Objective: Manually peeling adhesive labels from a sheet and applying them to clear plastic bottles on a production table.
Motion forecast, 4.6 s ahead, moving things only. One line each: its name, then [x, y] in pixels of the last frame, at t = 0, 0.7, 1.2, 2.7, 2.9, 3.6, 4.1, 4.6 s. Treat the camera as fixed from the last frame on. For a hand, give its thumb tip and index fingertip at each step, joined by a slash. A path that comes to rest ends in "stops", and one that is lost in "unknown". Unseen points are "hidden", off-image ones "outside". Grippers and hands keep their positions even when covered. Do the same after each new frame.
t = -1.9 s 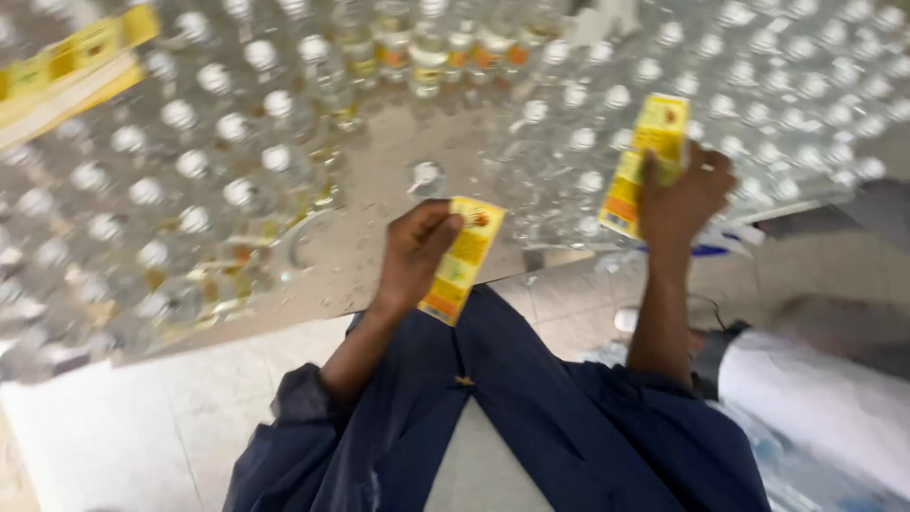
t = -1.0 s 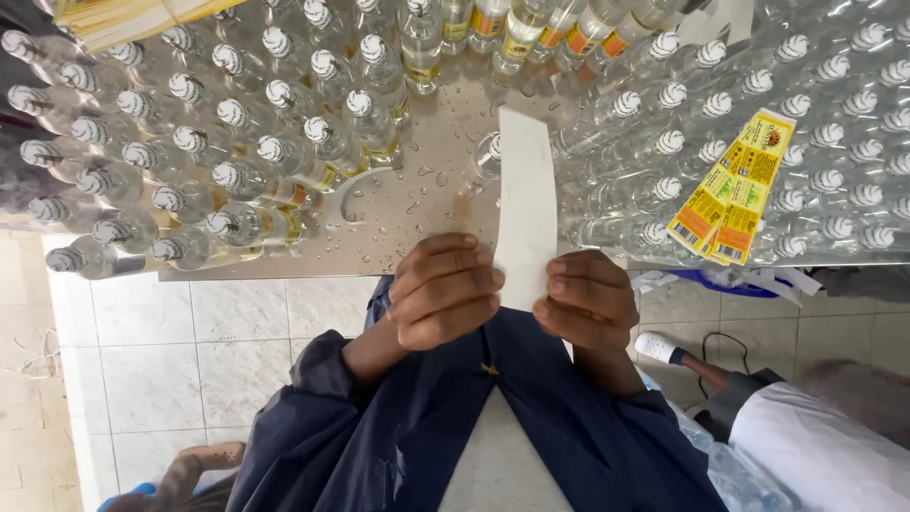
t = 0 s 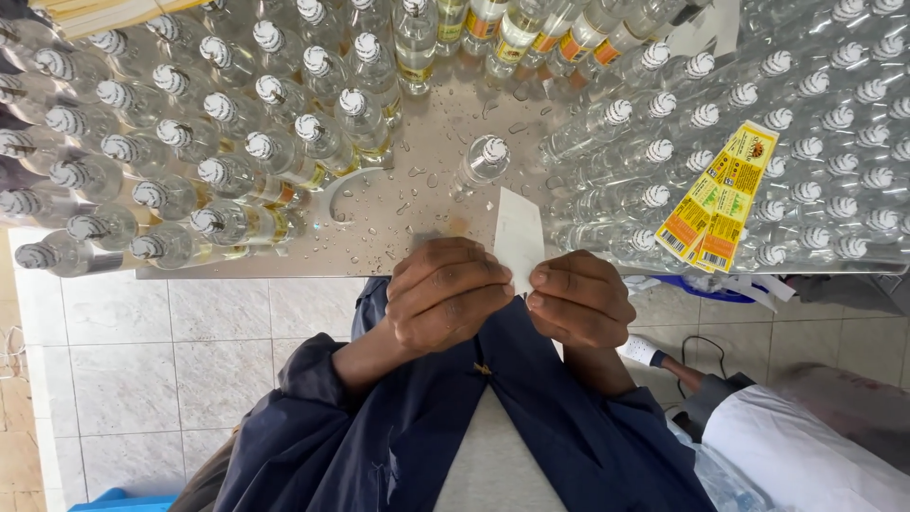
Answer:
yellow adhesive label: [518, 242] [516, 246] [501, 251] [506, 281] [489, 309] [482, 295] [465, 270] [480, 314]
left hand: [508, 275]/[521, 289] [496, 297]/[528, 303] [500, 282]/[524, 291] [490, 282]/[495, 287] [476, 273]/[503, 284] [475, 281]/[479, 277] [459, 249]/[451, 249] [466, 271]/[450, 265]
right hand: [531, 290]/[528, 302] [526, 299]/[525, 316] [521, 299]/[524, 314] [509, 281]/[519, 273] [508, 287]/[517, 274] [500, 274]/[499, 270] [518, 260]/[523, 236] [498, 276]/[484, 295]

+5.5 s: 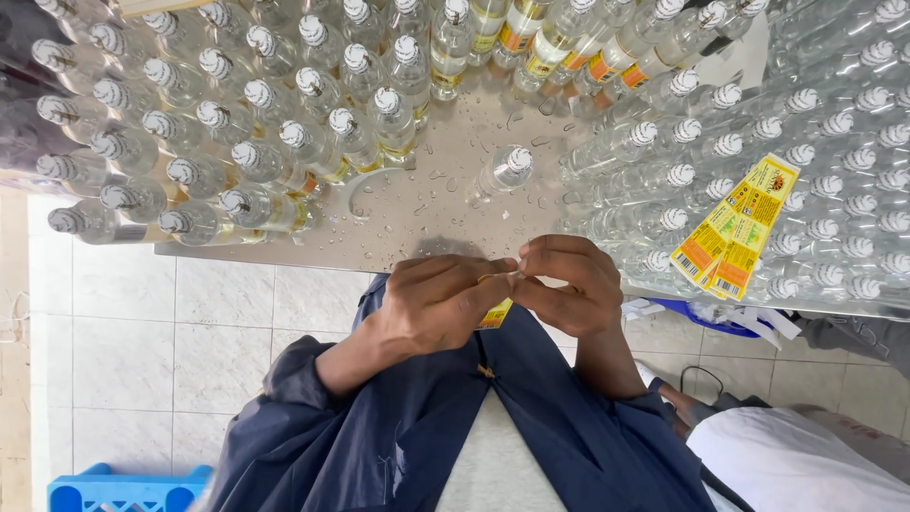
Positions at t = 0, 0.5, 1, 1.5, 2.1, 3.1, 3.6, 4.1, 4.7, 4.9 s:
yellow adhesive label: [496, 309] [503, 306] [514, 306] [528, 311] [529, 278] [542, 261] [567, 273] [551, 240] [558, 253] [572, 266]
left hand: [501, 283]/[517, 284] [486, 275]/[509, 258] [489, 287]/[508, 267] [516, 295]/[538, 294] [523, 258]/[536, 254] [515, 252]/[555, 241] [515, 255]/[537, 249] [520, 261]/[556, 212] [536, 224]/[560, 204] [522, 227]/[554, 208]
right hand: [514, 262]/[498, 287] [520, 275]/[504, 289] [525, 277]/[511, 290] [532, 289]/[550, 302] [535, 260]/[553, 260] [568, 266]/[576, 263] [619, 281]/[616, 280] [582, 238]/[588, 233] [575, 257]/[581, 253] [624, 273]/[628, 270]

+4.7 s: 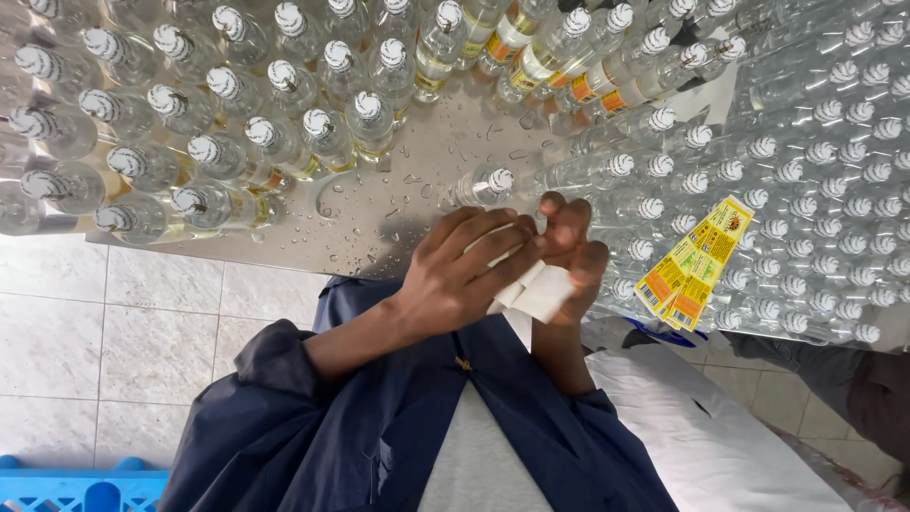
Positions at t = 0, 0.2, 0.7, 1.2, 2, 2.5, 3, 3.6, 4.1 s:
clear plastic bottle with white cap: [483, 186] [483, 186] [483, 186] [483, 186] [495, 174] [506, 217] [498, 207] stops
yellow adhesive label: [537, 290] [550, 304] [560, 299] [533, 313] [572, 321] [515, 278] stops
left hand: [520, 263]/[543, 243] [505, 265]/[538, 246] [499, 265]/[503, 251] [516, 321]/[524, 297] [497, 209]/[496, 154] [478, 218]/[495, 201] [455, 223]/[491, 192] [467, 228]/[497, 190] [474, 245]/[492, 186]
right hand: [552, 292]/[558, 288] [599, 312]/[602, 309] [634, 298]/[638, 306] [582, 317]/[604, 305] [586, 323]/[574, 306] [514, 283]/[524, 283] [496, 282]/[512, 275] stops

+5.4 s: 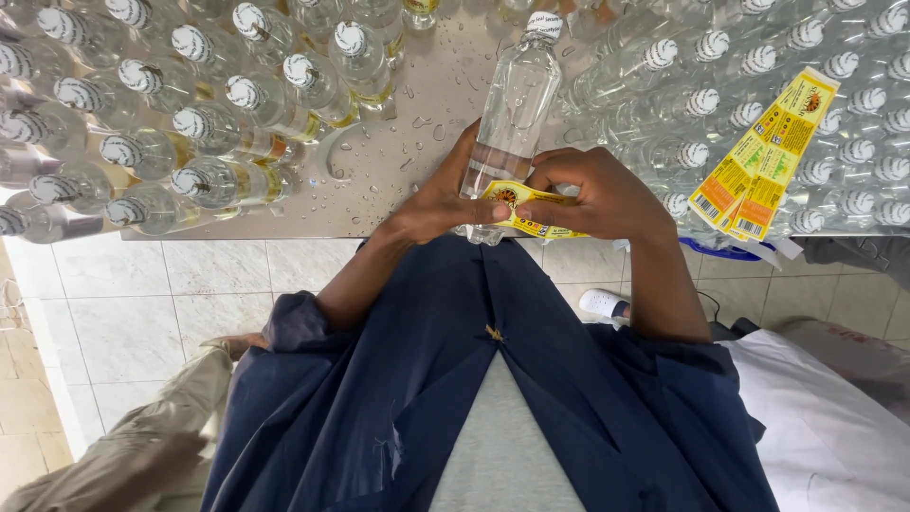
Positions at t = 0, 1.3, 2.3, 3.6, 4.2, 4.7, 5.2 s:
clear plastic bottle with white cap: [509, 128] [489, 121] [409, 147] [402, 155] [456, 150] [481, 216] [459, 186]
yellow adhesive label: [532, 212] [493, 190] [491, 218] [450, 183] [463, 202] [477, 277] [487, 205]
white backing paper strip: hidden hidden [513, 177] [827, 111] stops
left hand: [510, 217]/[499, 112] [444, 130]/[469, 87] [425, 199]/[407, 127] [424, 114]/[366, 103] [477, 73]/[454, 44] [511, 85]/[538, 84] [475, 177]/[476, 134]
right hand: [522, 216]/[538, 207] [458, 195]/[532, 113] [522, 175]/[498, 171] [443, 203]/[466, 155] [443, 212]/[463, 171] [541, 283]/[460, 223] [492, 167]/[467, 200]

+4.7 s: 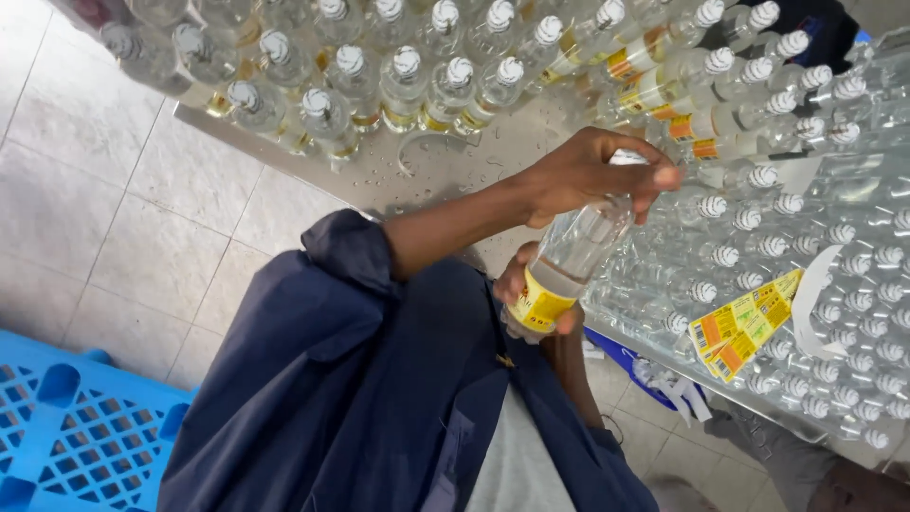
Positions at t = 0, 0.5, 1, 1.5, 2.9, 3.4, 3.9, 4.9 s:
clear plastic bottle with white cap: [572, 256] [525, 227] [559, 131] [585, 58] [688, 64] stops
yellow adhesive label: [542, 303] [542, 253] [571, 164] [595, 89] [574, 80] stops
yellow adhesive label: hidden hidden hidden hidden [666, 253] [648, 278] [652, 307] [649, 283]
left hand: [670, 173]/[671, 182] [566, 225]/[580, 193] [590, 75]/[584, 62] [603, 44]/[630, 22] [654, 328]/[650, 336] [657, 306]/[664, 325] [649, 306]/[678, 319] [651, 323]/[650, 343]
right hand: [566, 336]/[522, 255] [543, 226]/[508, 243] [564, 196]/[566, 193] [773, 346]/[784, 364] [607, 354]/[625, 354] [635, 326]/[631, 330] [630, 323]/[633, 324] [647, 355]/[619, 349]

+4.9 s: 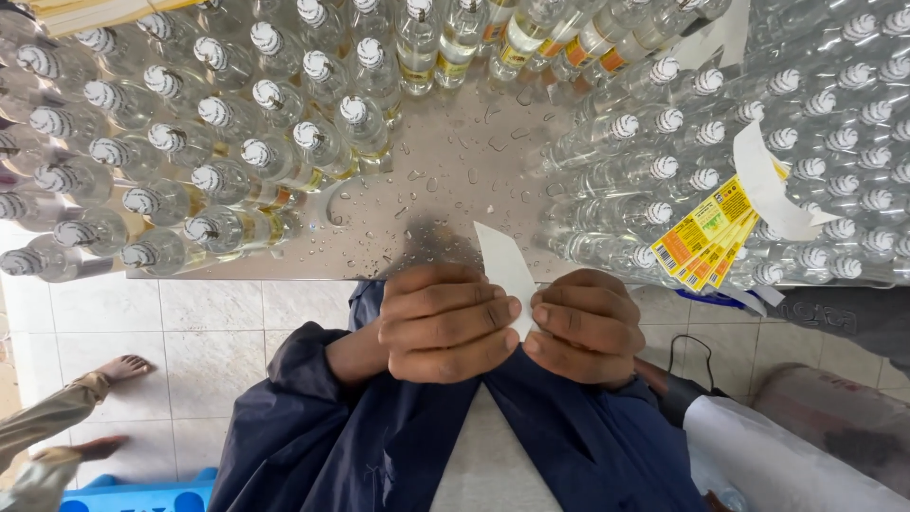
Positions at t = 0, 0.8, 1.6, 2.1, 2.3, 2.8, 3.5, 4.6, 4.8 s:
yellow adhesive label: [508, 274] [499, 295] [493, 299] [529, 332] [533, 329] [534, 328] [534, 327] [509, 363] [509, 365]
left hand: [497, 328]/[519, 340] [493, 335]/[516, 356] [451, 335]/[515, 356] [471, 329]/[525, 352] [481, 330]/[528, 348] [494, 318]/[529, 341] [512, 328]/[523, 334] [504, 337]/[525, 337] [512, 342]/[528, 342]
right hand: [546, 339]/[520, 343] [535, 341]/[527, 356] [536, 343]/[528, 356] [546, 346]/[544, 351] [555, 345]/[553, 343] [551, 342]/[552, 337] [556, 326]/[558, 336] [533, 360]/[555, 341] [530, 359]/[555, 347]

